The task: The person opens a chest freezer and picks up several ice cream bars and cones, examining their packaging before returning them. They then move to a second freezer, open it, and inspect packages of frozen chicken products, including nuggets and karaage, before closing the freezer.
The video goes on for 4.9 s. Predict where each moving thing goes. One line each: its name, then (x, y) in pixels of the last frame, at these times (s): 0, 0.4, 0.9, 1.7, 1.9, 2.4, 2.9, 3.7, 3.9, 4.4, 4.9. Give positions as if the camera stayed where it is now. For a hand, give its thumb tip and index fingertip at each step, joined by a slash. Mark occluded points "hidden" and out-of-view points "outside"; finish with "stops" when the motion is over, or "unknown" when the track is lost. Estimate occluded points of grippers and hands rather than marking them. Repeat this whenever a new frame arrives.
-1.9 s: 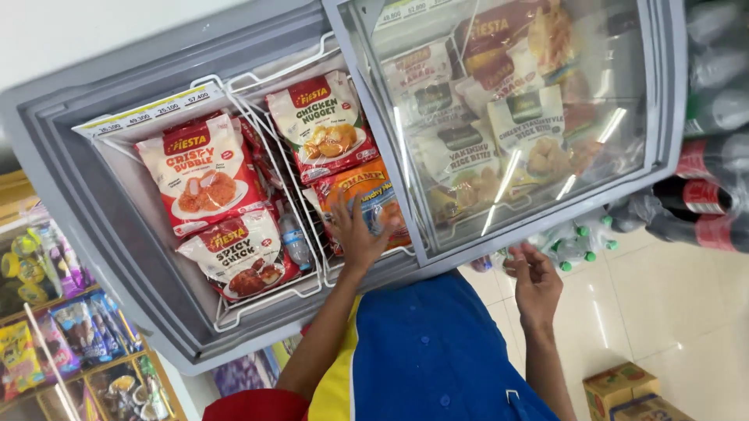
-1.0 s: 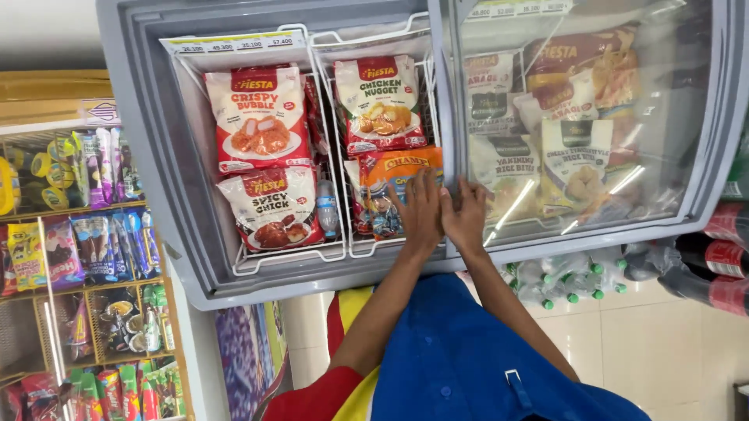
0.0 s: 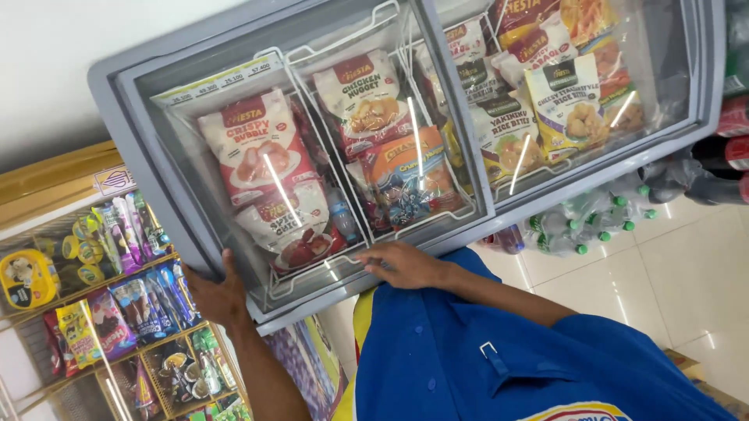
sliding glass freezer lid: (307, 154) (297, 142) stops
sliding glass freezer lid: (568, 82) (568, 82) (533, 77) (398, 100) (363, 115) (369, 106) stops
red and white Fiesta Spicy Karage bag: (538, 56) (538, 56) (538, 56) (538, 56) (538, 56) (538, 56) (538, 56) (664, 42) (670, 92) (660, 111) (609, 88)
white and purple Cheesy Italian Style Rice Bites bag: (568, 105) (568, 105) (568, 105) (568, 105) (568, 105) (558, 101) (575, 143) (530, 129) (514, 125) stops
left hand: (231, 253)/(181, 265) (216, 256)/(179, 270) (328, 283)/(309, 316) (402, 281)/(395, 285) (401, 280)/(394, 284) (486, 244)/(478, 258) (612, 114)/(580, 66) (595, 128)/(556, 115) (648, 122)/(618, 100) (596, 131)/(582, 126) (599, 114)/(566, 116)
right hand: (370, 266)/(355, 256) (502, 182)/(497, 172) (666, 70)/(681, 55) (519, 121)/(522, 120) (489, 143)/(484, 134) (587, 103)/(607, 96) (623, 135)/(625, 119) (655, 87)/(662, 85) (672, 138)/(674, 113) (703, 124)/(698, 108) (674, 101)/(651, 79)

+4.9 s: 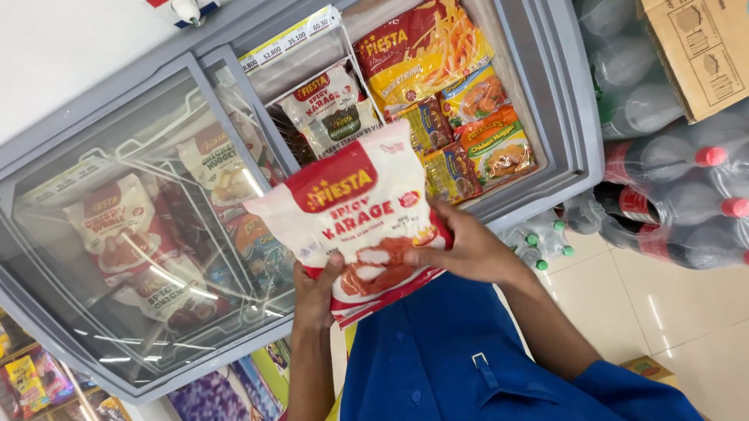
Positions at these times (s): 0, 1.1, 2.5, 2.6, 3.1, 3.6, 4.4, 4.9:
sliding glass freezer lid: (135, 228) (135, 228) (135, 228) (135, 228) (249, 190) (322, 134) (328, 146) (328, 146)
sliding glass freezer lid: (161, 216) (161, 216) (192, 214) (193, 212) (269, 176) (347, 120) (344, 137) (344, 137)
red and white Fiesta Spicy Karage bag: (357, 222) (402, 233) (392, 266) (404, 260) (419, 236) (350, 254) (346, 284) (231, 310)
left hand: (349, 250)/(343, 236) (357, 285)/(362, 274) (86, 332)/(62, 356) (93, 329)/(80, 345) (158, 310)/(143, 314) (237, 278)/(232, 266) (323, 321)/(303, 280) (198, 347)/(205, 322)
right hand: (405, 249)/(419, 199) (450, 188)/(441, 188) (427, 267)/(446, 232) (443, 261)/(458, 227) (463, 235)/(494, 216) (395, 251)/(415, 218) (383, 274)/(389, 251) (257, 332)/(262, 283)

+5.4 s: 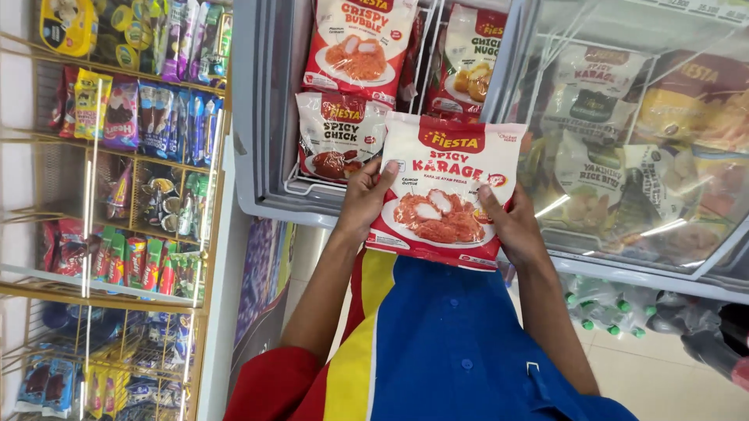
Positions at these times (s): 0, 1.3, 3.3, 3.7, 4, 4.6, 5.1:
red and white Fiesta Spicy Karage bag: (445, 191) (574, 223) (671, 282) (629, 257) (610, 205) (474, 110) (345, 117)
left hand: (398, 167)/(404, 157) (511, 246)/(518, 229) (688, 322)/(696, 303) (674, 282)/(686, 268) (535, 153)/(541, 135) (402, 74)/(411, 65) (299, 58)/(282, 44)
right hand: (479, 188)/(487, 180) (655, 249)/(664, 245) outside outside (701, 229)/(697, 232) (563, 127)/(574, 124) (406, 86)/(411, 76)

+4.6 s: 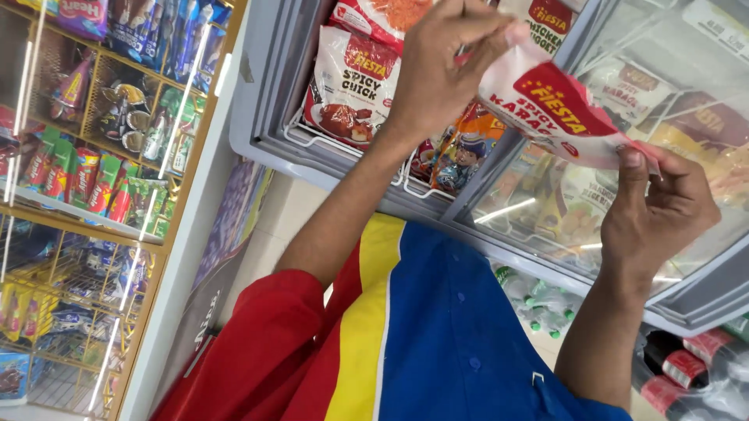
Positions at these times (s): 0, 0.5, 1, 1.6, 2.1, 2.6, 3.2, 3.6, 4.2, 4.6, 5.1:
sliding glass freezer lid: (644, 152) (644, 152) (644, 152) (644, 152) (636, 163) (609, 164) (490, 94) (469, 58) stops
sliding glass freezer lid: (654, 157) (654, 157) (654, 157) (654, 157) (654, 157) (654, 157) (654, 157) (654, 157) (605, 178) (604, 181) (536, 120)
red and white Fiesta Spicy Karage bag: (550, 108) (385, 75) (365, 95) (367, 101) stops
left hand: (513, 45)/(513, 37) outside (356, 122)/(334, 65) (398, 127)/(386, 63) (390, 104)/(365, 43) (305, 67)/(235, 20) (319, 109)/(250, 26) (312, 89)/(250, 27) (276, 36)/(233, 6) (371, 199)/(328, 190) (374, 259)/(367, 253)
right hand: (634, 150)/(643, 149) (464, 58)/(470, 48) (375, 140)/(383, 138) (415, 150)/(416, 139) (491, 191)/(501, 180) (468, 170)/(475, 157) (340, 133)/(318, 90) (523, 252)/(529, 239) (706, 293)/(706, 288) (713, 266)/(685, 258) (621, 225)/(600, 226)

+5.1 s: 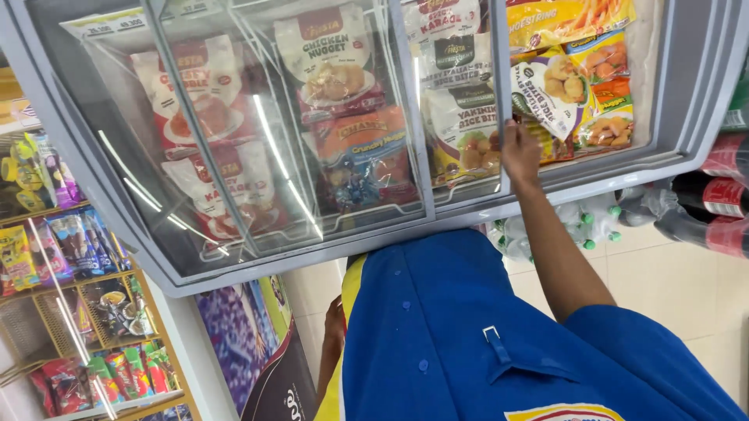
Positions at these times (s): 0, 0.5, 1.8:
sliding glass freezer lid: (351, 108) (271, 119) (271, 119)
white and yellow Yakiniku Rice Bites bag: (468, 131) (478, 128) (663, 135)
left hand: (343, 294)/(344, 290) (294, 308)/(294, 308) (583, 174)/(591, 142)
right hand: (504, 124)/(498, 134) (469, 135)/(467, 143) (679, 151)/(684, 128)

